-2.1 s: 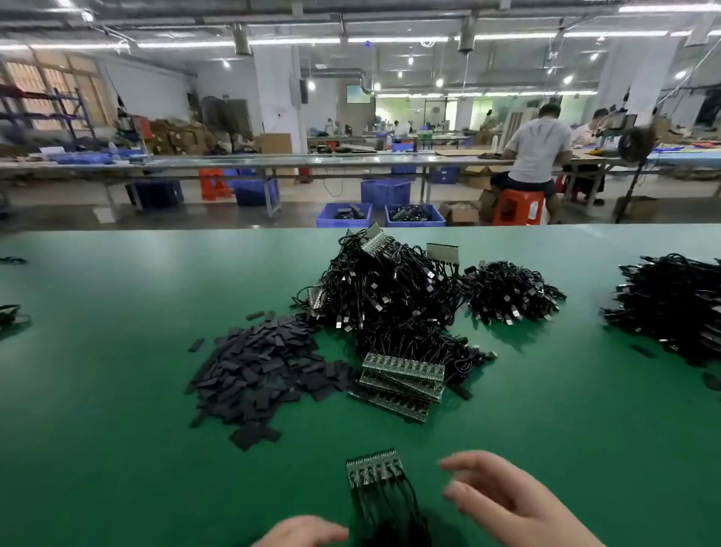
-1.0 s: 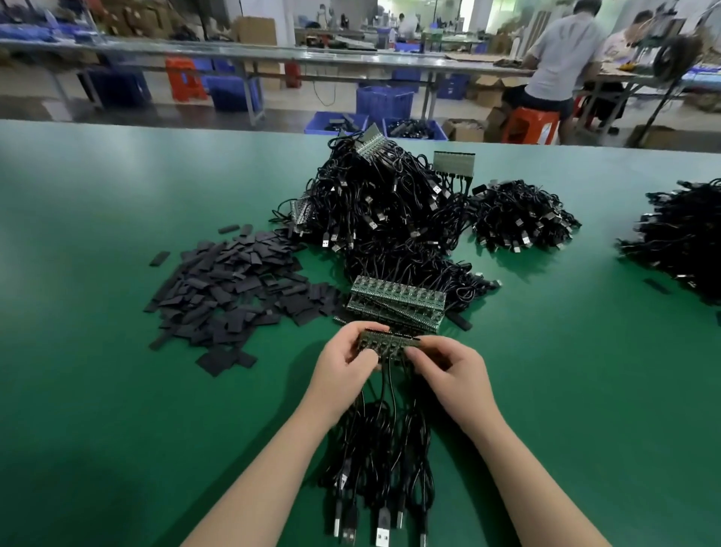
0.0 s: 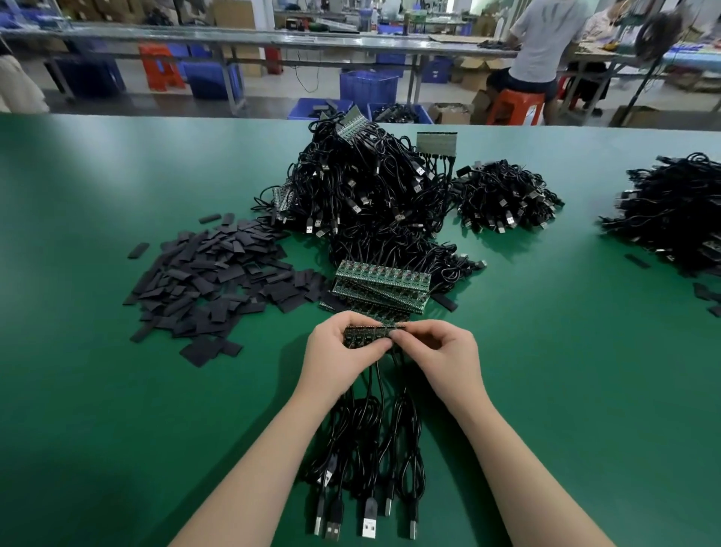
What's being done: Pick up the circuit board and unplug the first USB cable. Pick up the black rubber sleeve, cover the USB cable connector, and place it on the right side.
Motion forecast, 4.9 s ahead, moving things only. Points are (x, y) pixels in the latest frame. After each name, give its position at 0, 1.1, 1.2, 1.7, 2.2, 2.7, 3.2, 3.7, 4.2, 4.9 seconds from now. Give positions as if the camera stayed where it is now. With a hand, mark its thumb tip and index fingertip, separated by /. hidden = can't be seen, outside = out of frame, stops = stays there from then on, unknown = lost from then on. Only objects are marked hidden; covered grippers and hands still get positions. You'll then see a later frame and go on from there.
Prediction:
green circuit board strip with cables: (368, 335) (380, 350) (378, 351) (371, 353) (363, 356) stops
black bundled USB cable: (410, 445) (457, 353) (460, 323) (430, 333) (327, 399) (316, 387) (296, 385) (317, 377) stops
black bundled USB cable: (393, 438) (478, 380) (474, 371) (421, 452) (431, 447) stops
flat black rubber sleeve: hidden hidden hidden hidden hidden (296, 286) (395, 309) (265, 258) hidden hidden
left hand: (390, 338)/(379, 323) (396, 352)/(396, 333) (394, 355)/(403, 348) (367, 350)/(393, 368) (280, 286)/(292, 271) (293, 285)/(293, 284) (386, 319)/(395, 299) (264, 261)/(258, 251) (208, 276)/(209, 270) (207, 273)/(210, 260)
right hand: (392, 333)/(396, 328) (517, 277)/(518, 282) (522, 261)/(519, 261) (490, 226)/(493, 231) (393, 324)/(393, 320) (386, 331)/(388, 331) (396, 327)/(400, 323) (391, 330)/(392, 327) stops

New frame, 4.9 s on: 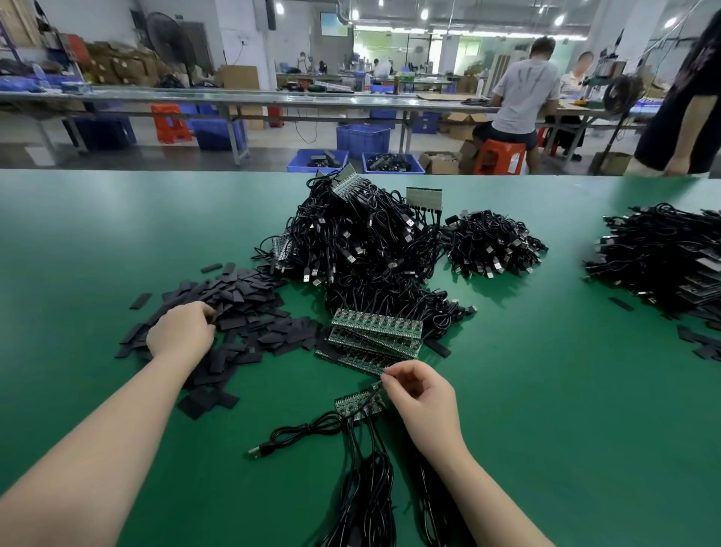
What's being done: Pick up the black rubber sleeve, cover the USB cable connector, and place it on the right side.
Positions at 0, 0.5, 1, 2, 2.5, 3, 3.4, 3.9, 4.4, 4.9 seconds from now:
black bundled USB cable: (312, 429) (310, 429) (320, 424) (295, 431) (294, 433) (293, 432) (294, 431) (289, 435) stops
flat black rubber sleeve: hidden (210, 323) (349, 336) (396, 371) (398, 371) (401, 371) (415, 368) (412, 371) (411, 373) (405, 376)
left hand: (207, 323)/(210, 310) (201, 323)/(209, 319) (350, 350)/(356, 328) (390, 386)/(392, 361) (395, 386)/(395, 360) (387, 382)/(395, 366) (394, 390)/(396, 367) (385, 388)/(385, 368) (386, 384)/(388, 368) (392, 389)/(391, 366)
right hand: (384, 377)/(384, 378) (384, 377)/(383, 375) (383, 377)/(385, 368) (406, 367)/(406, 371) (409, 366)/(409, 367) (388, 383)/(390, 363) (401, 374)/(404, 371) (399, 374)/(405, 371) (398, 376)/(404, 374) (392, 383)/(397, 380)

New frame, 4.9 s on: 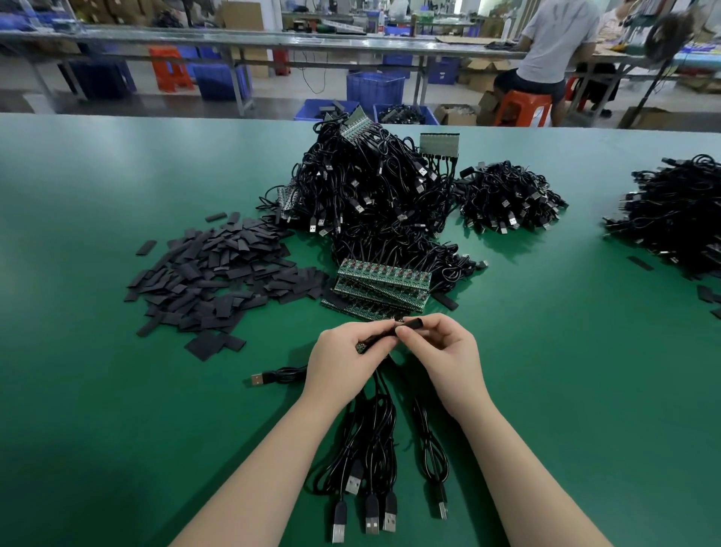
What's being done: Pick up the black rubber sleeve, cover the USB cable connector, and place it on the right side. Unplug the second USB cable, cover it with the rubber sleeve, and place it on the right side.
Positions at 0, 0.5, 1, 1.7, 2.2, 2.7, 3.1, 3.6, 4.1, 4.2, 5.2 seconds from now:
black bundled USB cable: (293, 373) (292, 367) (297, 352) (302, 346) (297, 346) (295, 347) (304, 348) (369, 345) (560, 273) (567, 292) (604, 338)
flat black rubber sleeve: (411, 324) (418, 321) (416, 322) (417, 321) (399, 317) (399, 321) (416, 317) (429, 307) (554, 249) (559, 275) (567, 288)
left hand: (397, 336)/(397, 314) (385, 341)/(395, 317) (389, 337)/(390, 325) (388, 334)/(391, 322) (383, 331)/(382, 313) (385, 337)/(385, 321) (394, 338)/(395, 318) (390, 331)/(394, 322) (363, 319)/(375, 305) (362, 319)/(374, 306) (356, 330)/(363, 322)
right hand: (398, 331)/(403, 328) (402, 328)/(409, 326) (398, 329)/(406, 324) (397, 329)/(404, 324) (404, 327)/(416, 294) (399, 329)/(408, 295) (404, 324)/(400, 339) (401, 332)/(392, 325) (558, 276)/(549, 292) (574, 300)/(568, 309) (374, 343)/(380, 353)

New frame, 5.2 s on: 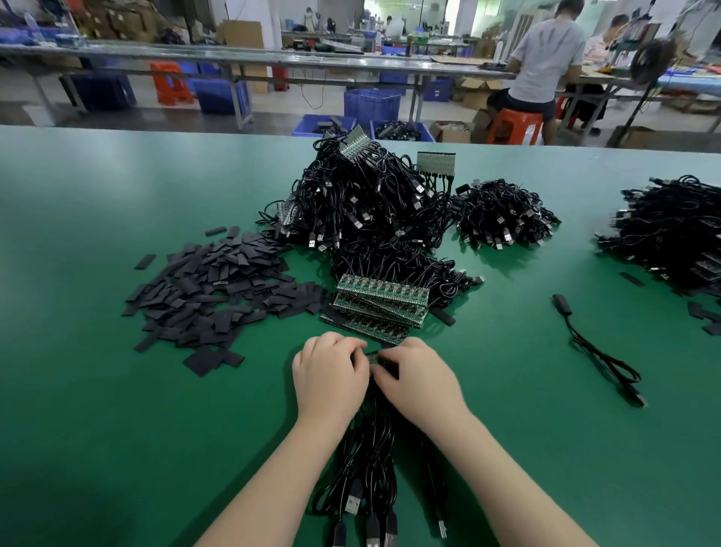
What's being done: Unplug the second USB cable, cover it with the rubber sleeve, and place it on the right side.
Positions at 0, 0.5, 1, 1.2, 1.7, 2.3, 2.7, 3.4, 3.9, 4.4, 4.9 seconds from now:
green circuit board strip with cables: (373, 360) (377, 352) (374, 348) (372, 351) (371, 352) (388, 365) stops
black bundled USB cable: (434, 468) (437, 474) (437, 469) (437, 470) (432, 469) (427, 384) (332, 349) (314, 369) (297, 361) stops
flat black rubber sleeve: hidden hidden hidden hidden hidden hidden hidden (277, 282) (402, 336) (397, 346) (405, 346)
left hand: (355, 346)/(362, 337) (378, 339)/(376, 322) (388, 356)/(383, 326) (387, 356)/(377, 331) (386, 355)/(364, 334) (349, 319)/(351, 314) (251, 268)/(253, 256) (274, 277)/(274, 275) (390, 340)/(398, 340) (398, 359)/(400, 337) (390, 353)/(397, 341)
right hand: (373, 359)/(379, 368) (376, 354)/(373, 345) (392, 348)/(395, 350) (391, 351)/(395, 354) (390, 349)/(393, 356) (424, 274)/(427, 272) (423, 305)/(416, 304) (390, 346)/(390, 351) (394, 347)/(392, 327) (406, 340)/(402, 333) (390, 355)/(392, 343)

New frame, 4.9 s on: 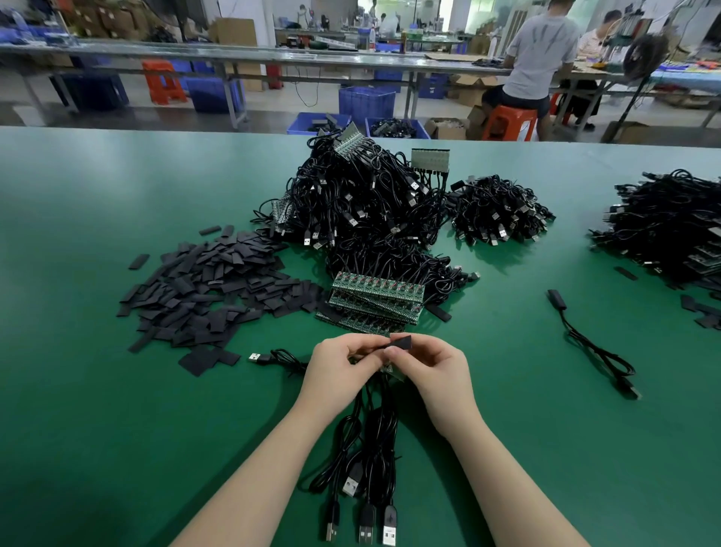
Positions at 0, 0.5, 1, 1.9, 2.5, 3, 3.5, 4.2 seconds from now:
flat black rubber sleeve: (400, 343) (415, 337) (423, 335) (411, 339) (406, 341) stops
left hand: (386, 351)/(392, 338) (401, 362)/(402, 341) (380, 349)/(386, 342) (371, 341)/(382, 341) (379, 353)/(384, 346) (381, 356)/(384, 335) (380, 350)/(384, 334) (390, 360)/(391, 332)
right hand: (386, 352)/(387, 340) (406, 339)/(408, 333) (411, 337)/(414, 341) (404, 342)/(407, 335) (398, 344)/(401, 337) stops

